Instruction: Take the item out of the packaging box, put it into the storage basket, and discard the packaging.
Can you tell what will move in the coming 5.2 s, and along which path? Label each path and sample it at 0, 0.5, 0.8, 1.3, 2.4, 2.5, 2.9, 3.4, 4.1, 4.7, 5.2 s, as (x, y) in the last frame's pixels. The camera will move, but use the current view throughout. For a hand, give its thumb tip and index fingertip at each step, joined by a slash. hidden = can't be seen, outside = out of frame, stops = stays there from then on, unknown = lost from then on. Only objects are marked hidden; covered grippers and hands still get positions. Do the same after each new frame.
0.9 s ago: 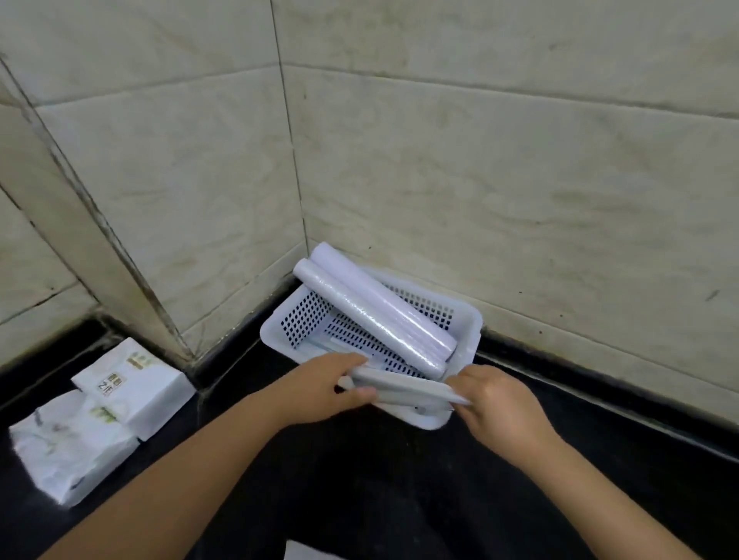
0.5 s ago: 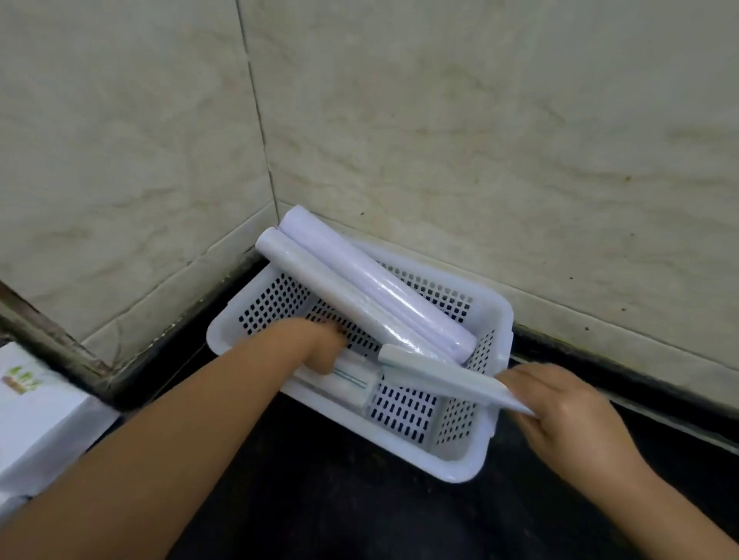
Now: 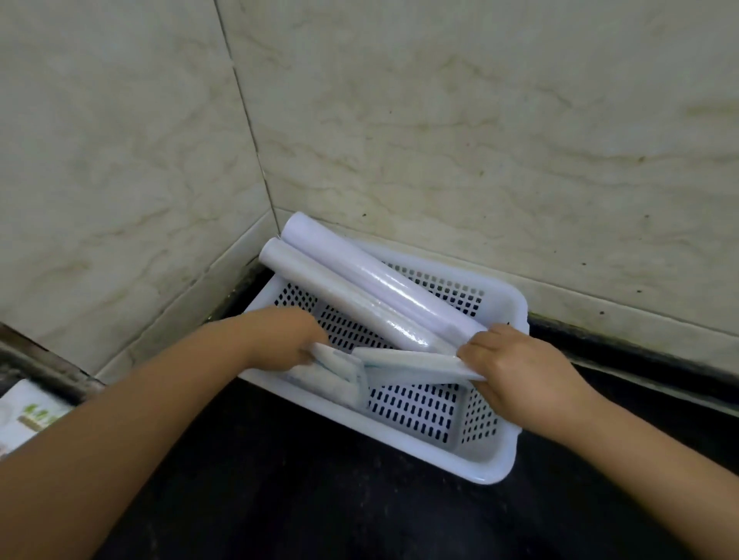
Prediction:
folded stack of zip bags: (418, 366) (347, 348) (354, 364) hidden hidden hidden hidden hidden hidden hidden hidden
folded stack of zip bags: (323, 369) (305, 368) (324, 375) (347, 380) hidden hidden hidden hidden hidden hidden hidden
left hand: (310, 350)/(299, 364) (295, 347)/(300, 352) (296, 349)/(298, 367) (320, 367)/(342, 344) outside outside outside unknown
right hand: (469, 374)/(454, 360) (363, 351)/(363, 345) (365, 404)/(359, 399) (426, 408)/(423, 415) outside outside unknown

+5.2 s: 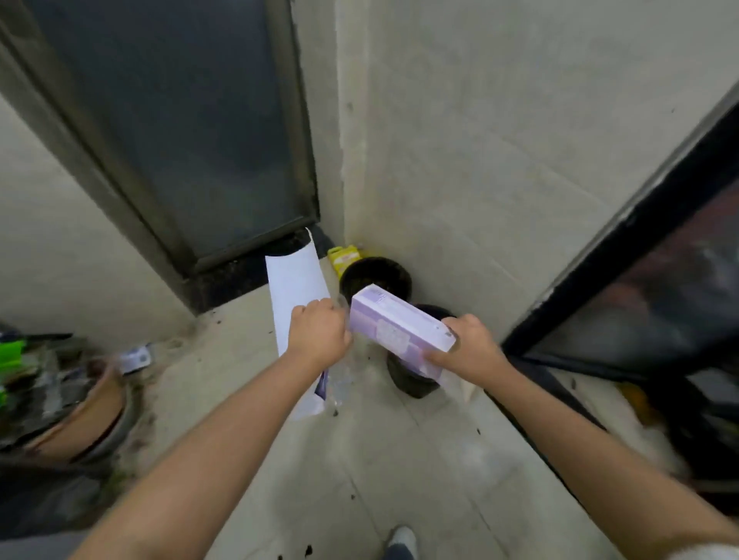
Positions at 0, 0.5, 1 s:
curled white paper sheet: (299, 318) (421, 302) (414, 321)
purple cardboard box: (402, 333) (482, 317) (460, 330)
clear plastic wrapper: (339, 364) (434, 332) (430, 340)
left hand: (340, 320)/(332, 318) (426, 301)/(422, 310) (421, 325)/(412, 331)
right hand: (420, 351)/(435, 334) (489, 319)/(504, 323) (463, 329)/(475, 338)

